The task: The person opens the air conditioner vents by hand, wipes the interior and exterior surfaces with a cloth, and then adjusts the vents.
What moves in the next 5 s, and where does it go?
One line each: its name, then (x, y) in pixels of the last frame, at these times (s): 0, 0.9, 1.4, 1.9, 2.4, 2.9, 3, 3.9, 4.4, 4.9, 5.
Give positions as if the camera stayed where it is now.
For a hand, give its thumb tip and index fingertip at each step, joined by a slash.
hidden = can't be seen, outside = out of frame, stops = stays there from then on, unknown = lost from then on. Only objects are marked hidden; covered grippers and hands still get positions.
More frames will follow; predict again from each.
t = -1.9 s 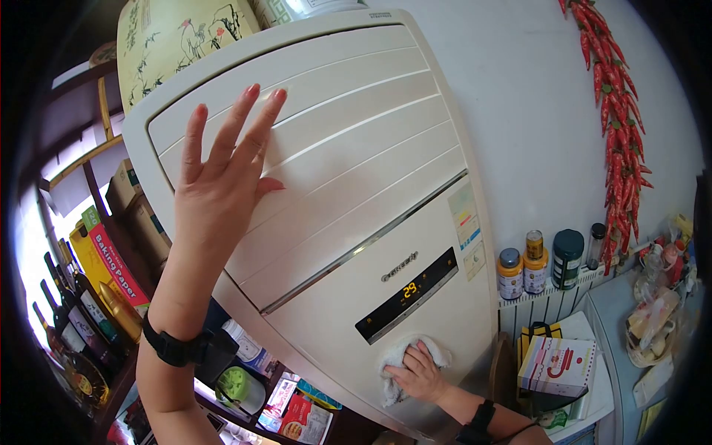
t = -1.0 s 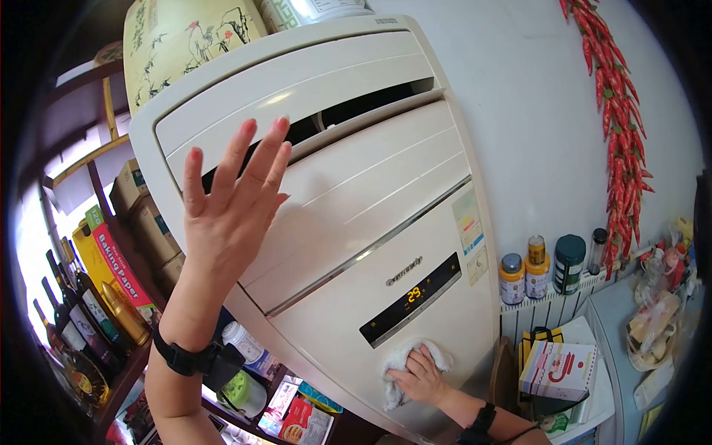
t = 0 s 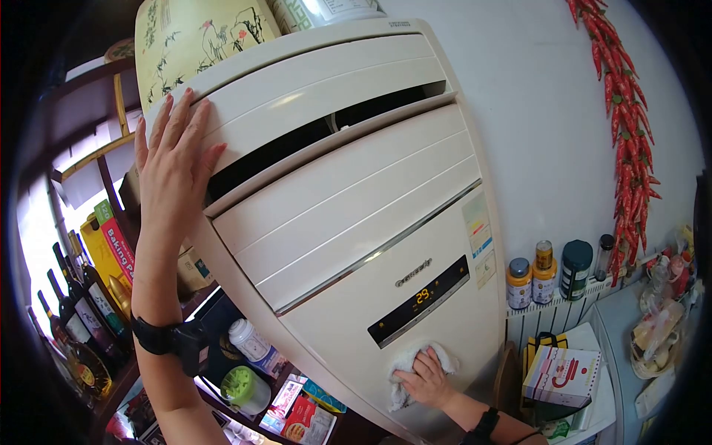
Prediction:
white cleaning cloth: (421, 370) (420, 371) (420, 371) (420, 371) (420, 371) (421, 370) (421, 370) (417, 365) (431, 296) (486, 211) (488, 187)
left hand: (214, 141)/(203, 102) (218, 160)/(208, 110) (212, 152)/(209, 106) (210, 149)/(212, 120) (195, 136)/(196, 125) (206, 157)/(203, 147) (221, 175)/(213, 164) (224, 204)/(213, 201) (221, 207)/(202, 206) (220, 203)/(197, 208) (217, 205)/(197, 209)
right hand: (404, 382)/(395, 374) (403, 381)/(396, 372) (404, 381)/(396, 372) (404, 382)/(396, 372) (404, 380)/(395, 373) (404, 381)/(396, 372) (405, 381)/(396, 372) (423, 364)/(420, 352) (435, 251)/(442, 243) (475, 138)/(481, 132) (473, 120)/(477, 108)

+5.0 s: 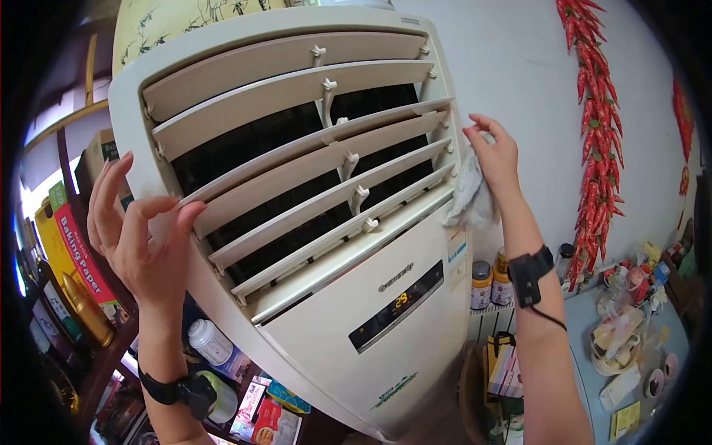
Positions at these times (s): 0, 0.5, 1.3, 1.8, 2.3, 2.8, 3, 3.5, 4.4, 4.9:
white cleaning cloth: (472, 195) (466, 162) (468, 158) (486, 251) (462, 328) (466, 353) (466, 358) (466, 363) (454, 337) (453, 320)
left hand: (193, 197)/(168, 201) (183, 204)/(171, 209) (181, 205)/(172, 205) (183, 205)/(170, 200) (189, 213)/(171, 200) (193, 224)/(192, 199) (195, 225)/(192, 196) (197, 227)/(192, 193) (278, 389)/(250, 378) (312, 386)/(270, 364)
right hand: (466, 129)/(470, 118) (453, 103)/(453, 96) (456, 103)/(454, 96) (476, 198)/(476, 194) (454, 281)/(453, 280) (457, 307)/(457, 307) (458, 312)/(457, 312) (457, 319)/(456, 319) (451, 322)/(460, 303) (460, 301)/(468, 291)

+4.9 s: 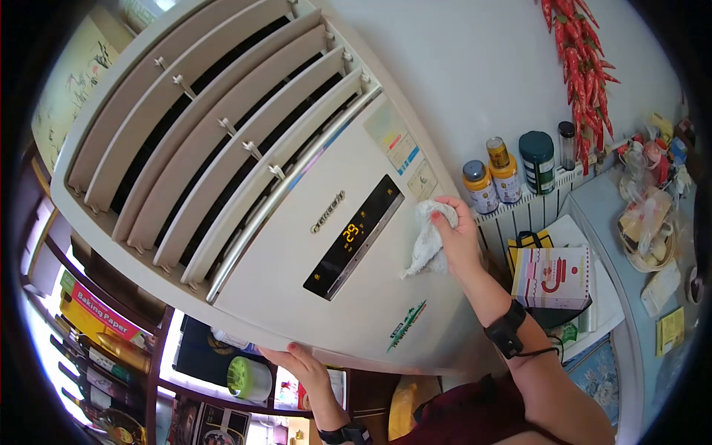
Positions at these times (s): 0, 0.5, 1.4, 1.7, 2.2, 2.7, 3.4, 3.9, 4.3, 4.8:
white cleaning cloth: (429, 238) (386, 297) (386, 226) (345, 317) (425, 243) (396, 314) (451, 285) (417, 235) stops
right hand: (430, 214)/(438, 200) (387, 271)/(388, 257) (377, 211)/(383, 196) (322, 323)/(309, 322) (424, 212)/(434, 203) (399, 299)/(386, 289) (447, 247)/(462, 238) (396, 196)/(430, 172) (394, 198)/(430, 171) (411, 192)/(430, 172)

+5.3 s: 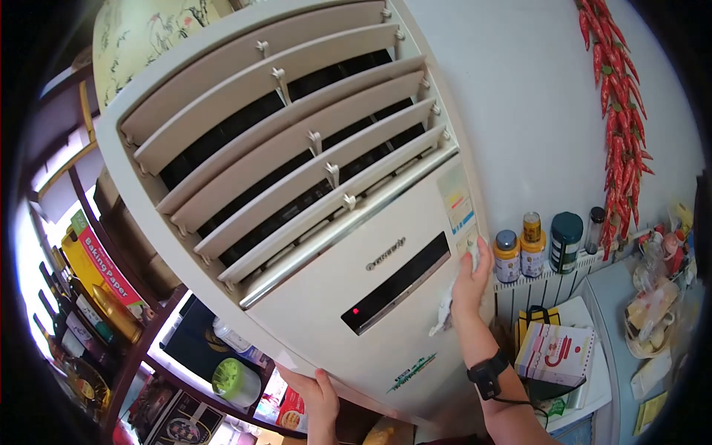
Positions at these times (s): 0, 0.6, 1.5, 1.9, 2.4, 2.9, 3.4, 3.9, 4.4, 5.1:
white cleaning cloth: (454, 291) (484, 217) (470, 133) (468, 131) (468, 130) (465, 126) stops
beige air conditioner vent slat: (290, 112) (290, 112) (286, 113) (286, 115) stops
left hand: (319, 369)/(276, 359) (221, 300)/(167, 276) (157, 219)/(150, 204) (158, 213)/(153, 205) (161, 212)/(158, 211) (161, 213)/(157, 211) (165, 213)/(158, 214) (163, 213)/(159, 214) stops
right hand: (469, 255)/(480, 239) (479, 156)/(481, 161) (444, 69)/(435, 54) (433, 61)/(424, 51) stops

